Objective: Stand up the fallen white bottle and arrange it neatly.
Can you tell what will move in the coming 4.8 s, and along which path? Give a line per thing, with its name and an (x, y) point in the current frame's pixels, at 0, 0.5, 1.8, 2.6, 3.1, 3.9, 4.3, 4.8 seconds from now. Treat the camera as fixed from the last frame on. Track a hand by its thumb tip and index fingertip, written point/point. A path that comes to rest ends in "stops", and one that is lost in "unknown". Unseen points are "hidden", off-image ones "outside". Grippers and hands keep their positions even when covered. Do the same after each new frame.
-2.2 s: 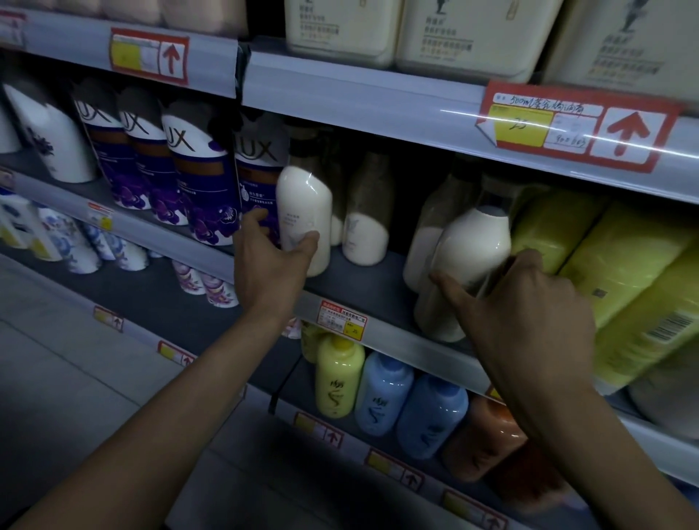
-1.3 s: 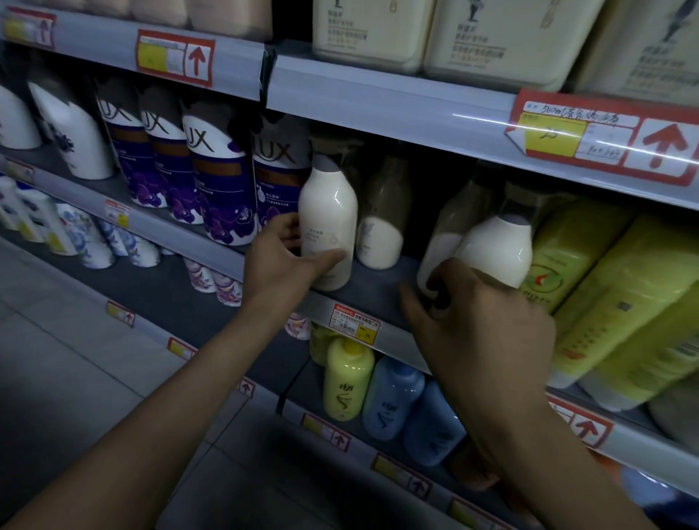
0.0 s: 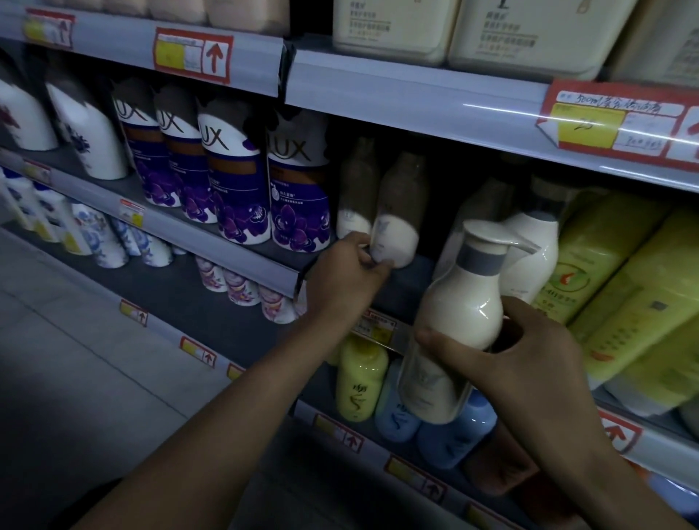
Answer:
white pump bottle: (457, 328) (459, 337) (404, 270) (349, 221) (365, 222) (353, 219) (352, 218) (349, 216)
left hand: (392, 259)/(376, 239) (410, 247)/(378, 236) (344, 279)/(359, 259) (327, 264)/(329, 233) (331, 255)/(333, 232) (338, 265)/(344, 245) (332, 271)/(341, 248) (330, 268)/(336, 250)
right hand: (431, 337)/(458, 308) (437, 368)/(460, 323) (367, 282)/(406, 253) (354, 264)/(379, 228) (378, 282)/(393, 252) (358, 294)/(358, 266) (356, 293)/(359, 267) (358, 287)/(364, 257)

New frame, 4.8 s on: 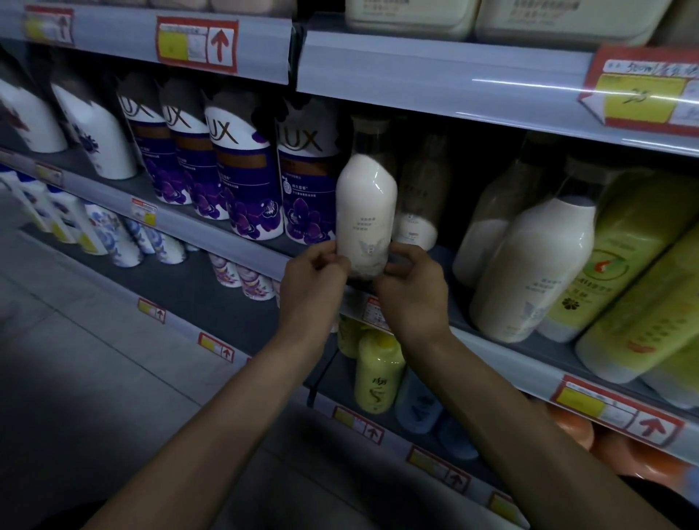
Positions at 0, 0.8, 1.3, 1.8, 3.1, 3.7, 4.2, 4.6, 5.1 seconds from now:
white pump bottle: (535, 260) (535, 260) (535, 260) (534, 259) (510, 253) (426, 219) (415, 218) (415, 213) (415, 213)
left hand: (347, 262)/(352, 243) (347, 253)/(356, 220) (355, 263)/(354, 236) (486, 296)/(485, 260) (497, 300)/(482, 262) (418, 268)/(400, 236) (395, 263)/(381, 248) (399, 262)/(396, 252) (400, 265)/(392, 252)
right hand: (376, 281)/(381, 249) (365, 271)/(379, 231) (406, 290)/(402, 246) (537, 297)/(582, 290) (521, 327)/(528, 281) (448, 301)/(438, 245) (415, 275)/(436, 251) (407, 262)/(431, 256) (412, 274)/(431, 261)

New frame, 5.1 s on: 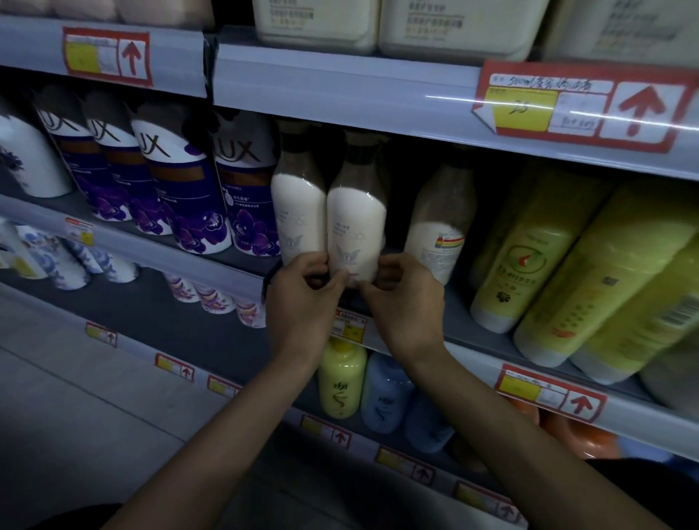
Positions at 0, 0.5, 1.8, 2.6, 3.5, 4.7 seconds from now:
white pump bottle: (440, 222) (444, 227) (439, 223) (436, 222) (419, 213) (427, 216)
left hand: (347, 270)/(337, 259) (413, 288)/(413, 260) (421, 263)/(412, 246) (415, 287)/(420, 254) (416, 275)/(422, 249) (680, 435)/(614, 319)
right hand: (359, 279)/(377, 264) (429, 302)/(443, 277) (431, 302)/(439, 259) (424, 309)/(439, 260) (431, 299)/(431, 254) (672, 401)/(668, 347)

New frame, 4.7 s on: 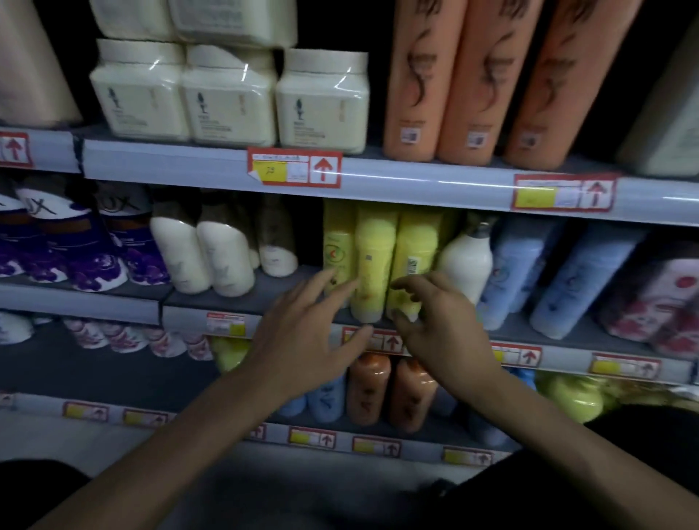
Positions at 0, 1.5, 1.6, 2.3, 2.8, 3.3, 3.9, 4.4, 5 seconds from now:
white pump bottle: (464, 268) (466, 286) (462, 289) (356, 292) (289, 298) (253, 284) (257, 309) (271, 272) (275, 251)
left hand: (370, 325)/(358, 277) (499, 305)/(459, 263) (495, 303)/(459, 264) (347, 269)/(353, 257) (288, 284)/(270, 262) (244, 273)/(245, 270) (231, 270)/(260, 278) (233, 259)/(245, 261) (254, 292)/(252, 270)
right hand: (396, 316)/(392, 288) (474, 314)/(499, 292) (471, 319)/(497, 297) (373, 337)/(371, 288) (284, 345)/(296, 297) (295, 321)/(284, 281) (265, 358)/(261, 330) (267, 328)/(278, 288) (264, 292)/(285, 260)

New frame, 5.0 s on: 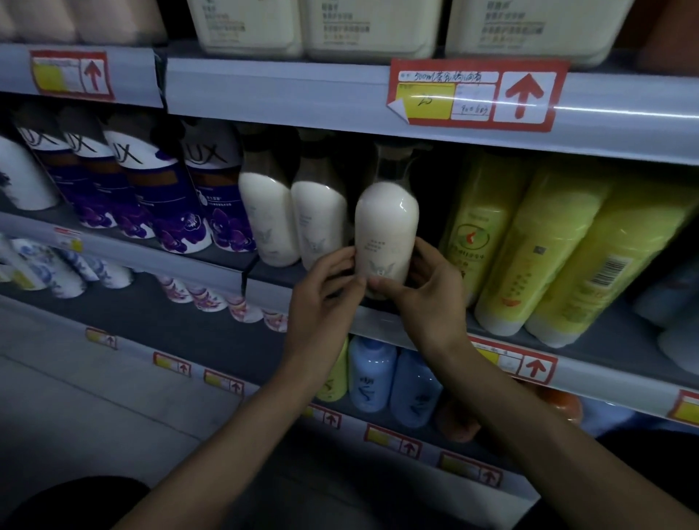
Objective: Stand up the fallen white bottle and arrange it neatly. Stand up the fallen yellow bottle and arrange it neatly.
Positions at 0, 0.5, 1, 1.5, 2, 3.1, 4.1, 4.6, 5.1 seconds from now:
tall yellow bottle: (535, 249) (535, 249) (535, 249) (535, 249) (535, 249) (541, 245) (546, 256) (626, 291) (661, 338)
tall yellow bottle: (612, 262) (612, 262) (612, 262) (612, 262) (612, 262) outside outside stops
left hand: (357, 279)/(357, 250) (361, 280)/(362, 257) (366, 278)/(374, 254) (368, 302)/(368, 269) (532, 291)/(500, 253) (572, 282)/(498, 265) (570, 304)/(508, 293) (585, 347)/(575, 282) (519, 279)/(469, 248)
right hand: (367, 279)/(395, 239) (387, 297)/(391, 255) (372, 282)/(379, 243) (420, 307)/(419, 257) (604, 288)/(667, 291) (648, 332)/(693, 326) outside (581, 337)/(617, 284) (631, 331)/(650, 350)

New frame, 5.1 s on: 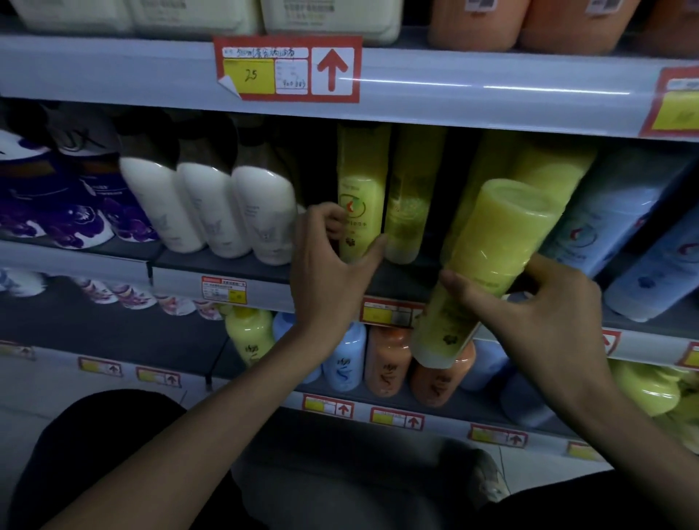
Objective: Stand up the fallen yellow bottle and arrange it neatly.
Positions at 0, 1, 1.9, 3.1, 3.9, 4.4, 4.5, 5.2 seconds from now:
tall yellow bottle: (359, 195) (332, 201) (423, 212) (418, 212) (423, 215) (396, 214) (379, 212) (347, 195)
tall yellow bottle: (478, 275) (447, 290) (444, 292) (431, 305) (483, 306) (470, 304) (467, 302) (438, 302)
left hand: (388, 240)/(347, 217) (358, 236)/(325, 220) (408, 273)/(396, 233) (355, 231)/(339, 232) (430, 287)/(395, 270) (405, 279)/(368, 278) (392, 276)/(355, 277) (369, 248)/(330, 247)
right hand: (453, 272)/(476, 287) (421, 294)/(455, 306) (420, 299)/(445, 301) (409, 312)/(436, 313) (455, 315)/(487, 319) (441, 320)/(478, 325) (435, 318)/(477, 326) (415, 307)/(450, 317)

